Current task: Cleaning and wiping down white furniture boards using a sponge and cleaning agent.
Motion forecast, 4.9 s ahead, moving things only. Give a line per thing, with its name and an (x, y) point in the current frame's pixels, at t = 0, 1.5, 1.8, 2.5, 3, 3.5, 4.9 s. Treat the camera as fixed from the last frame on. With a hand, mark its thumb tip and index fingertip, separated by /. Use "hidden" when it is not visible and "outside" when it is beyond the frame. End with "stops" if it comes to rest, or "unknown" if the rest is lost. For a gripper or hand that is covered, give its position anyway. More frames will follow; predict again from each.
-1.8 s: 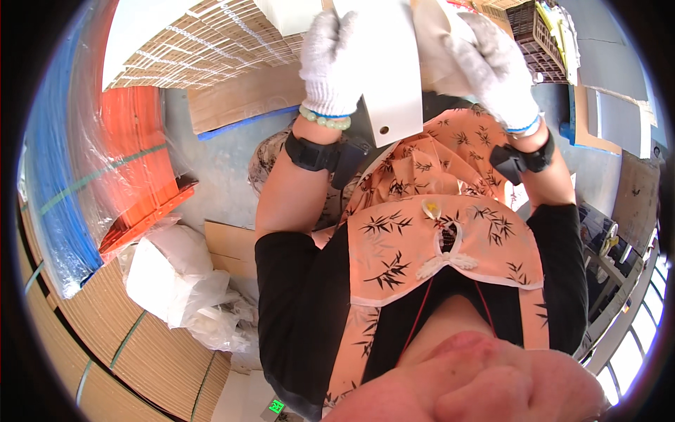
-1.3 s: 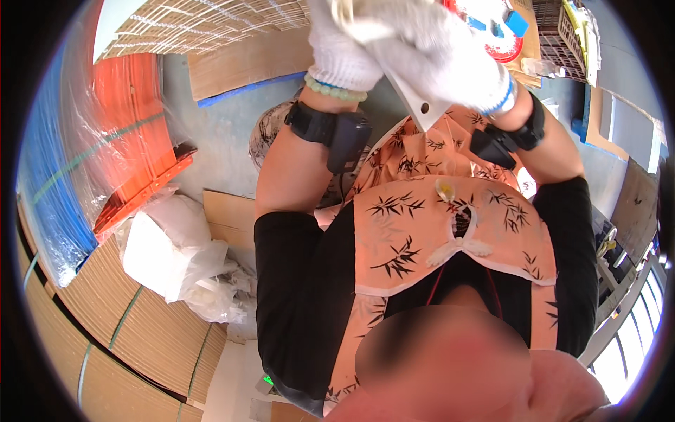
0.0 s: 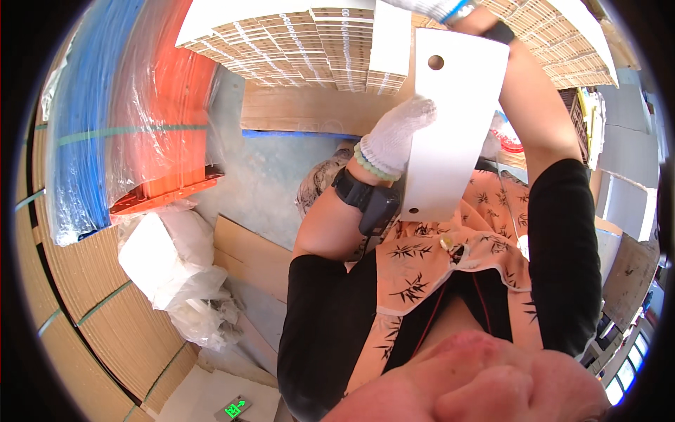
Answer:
white board with two holes: (454, 121) (441, 125) (447, 130) (468, 148) (479, 156) (478, 163) (478, 164)
small blue scraper: hidden (528, 135) (532, 101) (534, 78) (515, 68) (497, 65) (494, 71)
left hand: (454, 126)/(469, 112) (420, 78)/(450, 101) (419, 81)/(463, 110) (460, 118)/(489, 132) (464, 129)/(489, 138) (466, 164)/(477, 154) (470, 150)/(484, 152)
right hand: outside (524, 137)/(532, 138) (539, 102)/(530, 94) (550, 84)/(530, 70) (535, 75)/(518, 55) (515, 76)/(501, 57) (512, 84)/(501, 70)

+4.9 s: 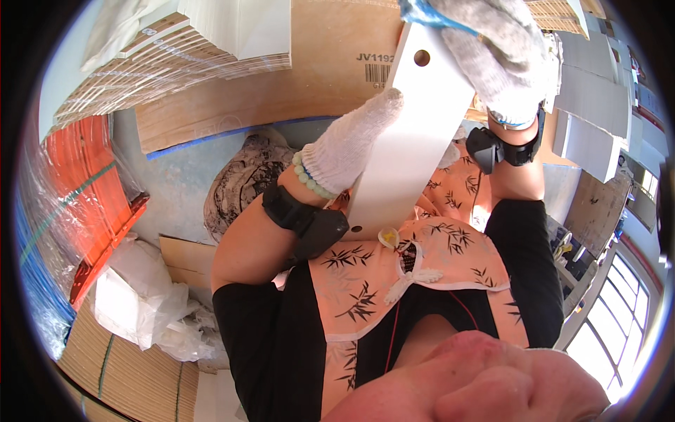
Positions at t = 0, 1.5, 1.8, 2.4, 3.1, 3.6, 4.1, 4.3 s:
white board with two holes: (413, 129) (396, 118) (401, 95) (416, 84) (419, 90) (416, 90) (420, 90) (419, 83)
small blue scraper: (430, 15) (499, 74) (495, 114) (466, 139) (467, 126) (470, 130) (507, 104) (496, 101)
left hand: (400, 114)/(420, 110) (396, 73)/(439, 71) (359, 18)/(423, 19) (415, 22)/outside (407, 15)/(409, 3) (400, 11)/outside (386, 5)/outside outside
right hand: (458, 27)/(440, 9) (509, 87)/(507, 68) (493, 129)/(503, 112) (479, 148)/(472, 127) (482, 137)/(480, 118) (468, 149)/(479, 129) (531, 105)/(515, 78) (519, 102)/(497, 75)

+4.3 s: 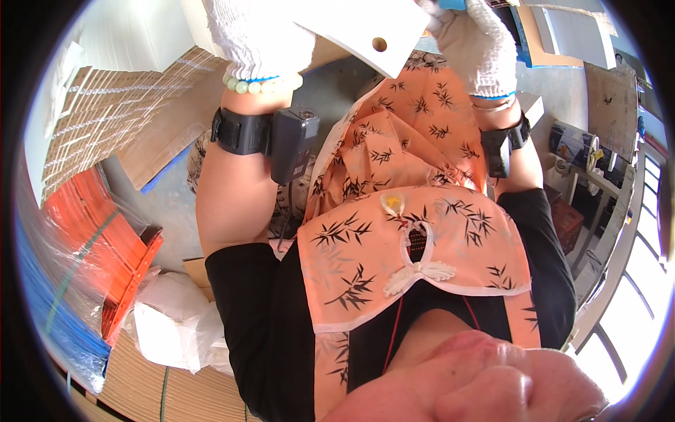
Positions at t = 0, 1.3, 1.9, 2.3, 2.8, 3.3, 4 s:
white board with two holes: (348, 16) outside outside (414, 32) (414, 34) (412, 36) (416, 47)
small blue scraper: (451, 4) outside outside outside outside outside outside
left hand: outside outside outside (416, 43)/(444, 63) (416, 63)/(441, 69) (418, 63)/(441, 75) (413, 75)/(433, 84)
right hand: outside (438, 12)/outside outside outside outside outside (526, 2)/outside

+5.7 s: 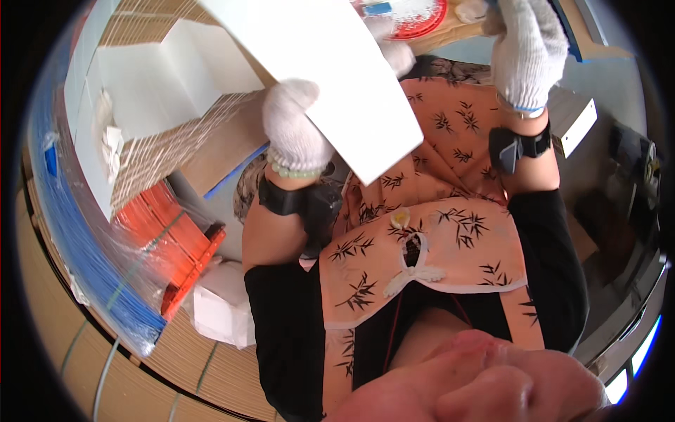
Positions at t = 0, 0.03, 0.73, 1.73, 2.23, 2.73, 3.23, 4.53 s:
white board with two holes: (322, 58) (315, 56) (241, 78) (195, 98) (191, 99) (190, 103) (209, 96) (291, 49)
small blue scraper: (474, 3) (473, 3) (410, 72) (399, 69) (396, 69) (400, 66) (400, 81) (440, 3)
left hand: (318, 82)/(368, 27) (301, 73)/(352, 14) (211, 115)/(204, 13) (209, 71)/(197, 38) (206, 80)/(191, 37) (190, 96)/(194, 34) (179, 92)/(188, 28) (331, 77)/(282, 35)
right hand: outside outside (414, 76)/(401, 54) (392, 88)/(376, 62) (391, 93)/(379, 58) (398, 83)/(384, 51) (394, 113)/(379, 75) (436, 4)/(441, 5)

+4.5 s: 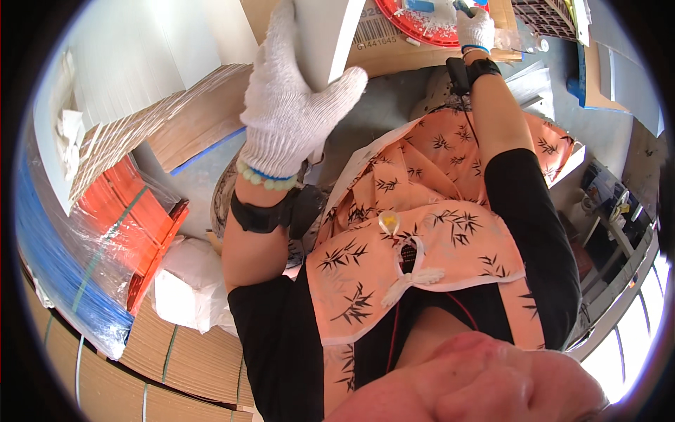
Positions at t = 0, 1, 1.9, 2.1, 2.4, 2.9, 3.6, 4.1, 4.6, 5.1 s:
white board with two holes: (327, 32) (391, 8) (534, 24) (559, 124) (515, 104) (516, 111) (494, 124) hidden hidden hidden
small blue scraper: (462, 7) (446, 3) stops
white board with two holes: hidden hidden hidden hidden hidden hidden (193, 43) (193, 43) (213, 23) (268, 55)
left hand: (359, 75)/(309, 7) (377, 67)/outside (464, 21)/(452, 0) (410, 18)/outside (286, 116)/(275, 101) (302, 157)/(295, 144) (256, 103)/(240, 99) (165, 95)/(166, 100) (139, 124)/(158, 103) (207, 90)/(232, 56)
right hand: (460, 9)/(465, 11) (414, 37)/(387, 34) (426, 75)/(472, 15) (534, 83)/(560, 75) (489, 99)/(500, 103) (497, 113)/(507, 121) (506, 73)/(500, 66) (268, 58)/(281, 34) (231, 52)/(245, 31) (323, 159)/(291, 134)

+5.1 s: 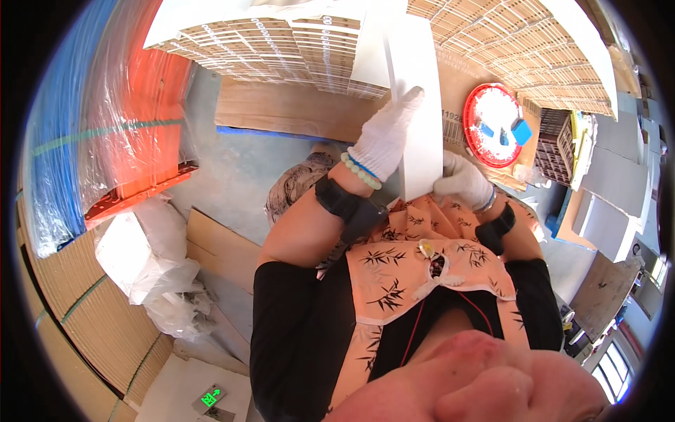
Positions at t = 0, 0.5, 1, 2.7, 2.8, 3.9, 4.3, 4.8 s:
off-white wiping cloth: outside (346, 7) (370, 19) (412, 92) (411, 93) (449, 120) (443, 122) (502, 138)
white board with two holes: (417, 105) (348, 77) (323, 72) (389, 94) (392, 95) (375, 110) (416, 131) (417, 112)
left hand: (408, 101)/(418, 94) (270, 72)/(378, 38) (257, 67)/(336, 22) (348, 96)/(389, 74) (351, 94)/(385, 69) (290, 73)/(377, 33) (389, 110)/(454, 111) (406, 104)/(412, 85)
right hand: (435, 184)/(412, 160) (439, 0)/outside outside (394, 124)/(384, 101) (399, 110)/(387, 86) (477, 90)/(473, 78) (438, 69)/(430, 30) (527, 79)/(528, 50)

